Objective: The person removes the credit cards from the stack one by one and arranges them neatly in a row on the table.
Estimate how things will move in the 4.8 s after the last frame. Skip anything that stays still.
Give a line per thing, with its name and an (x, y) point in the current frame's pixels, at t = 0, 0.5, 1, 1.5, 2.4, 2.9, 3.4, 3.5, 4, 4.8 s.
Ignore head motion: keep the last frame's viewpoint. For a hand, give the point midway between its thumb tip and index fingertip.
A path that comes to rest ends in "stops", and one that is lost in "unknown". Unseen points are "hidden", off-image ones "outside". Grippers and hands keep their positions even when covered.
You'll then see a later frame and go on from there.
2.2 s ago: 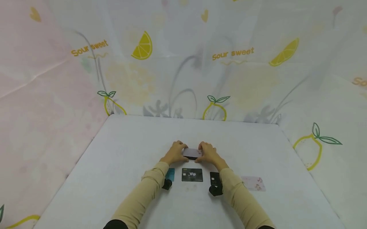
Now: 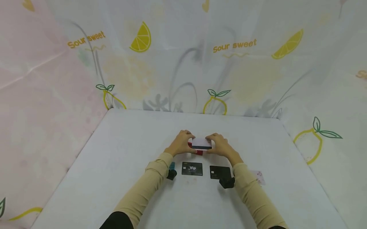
pale pink card with black stripe: (202, 143) (226, 148) (257, 158) (278, 168) (279, 175) (278, 175) (276, 176) stops
left hand: (194, 145) (218, 151) (248, 160) (268, 171) (269, 177) (268, 177) (265, 177) (265, 177) (254, 166) (192, 149)
right hand: (204, 146) (228, 149) (259, 159) (281, 170) (284, 176) (280, 177) (279, 178) (278, 178) (274, 170) (209, 147)

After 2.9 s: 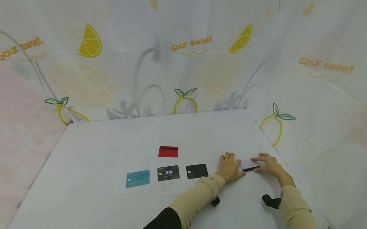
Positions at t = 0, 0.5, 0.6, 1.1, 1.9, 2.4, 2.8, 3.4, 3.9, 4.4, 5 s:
red card with black stripe: (168, 151) (168, 151) (168, 151) (168, 151) (168, 151) (170, 152) (169, 152) (167, 153) (166, 152) (183, 150) (231, 151)
left hand: (240, 169) (238, 169) (238, 169) (227, 160) (165, 154) (163, 155) (162, 154) (160, 152) (160, 151) (176, 154) (221, 155)
right hand: (251, 166) (251, 168) (250, 168) (245, 161) (181, 148) (166, 155) (165, 154) (164, 155) (167, 155) (186, 152) (233, 151)

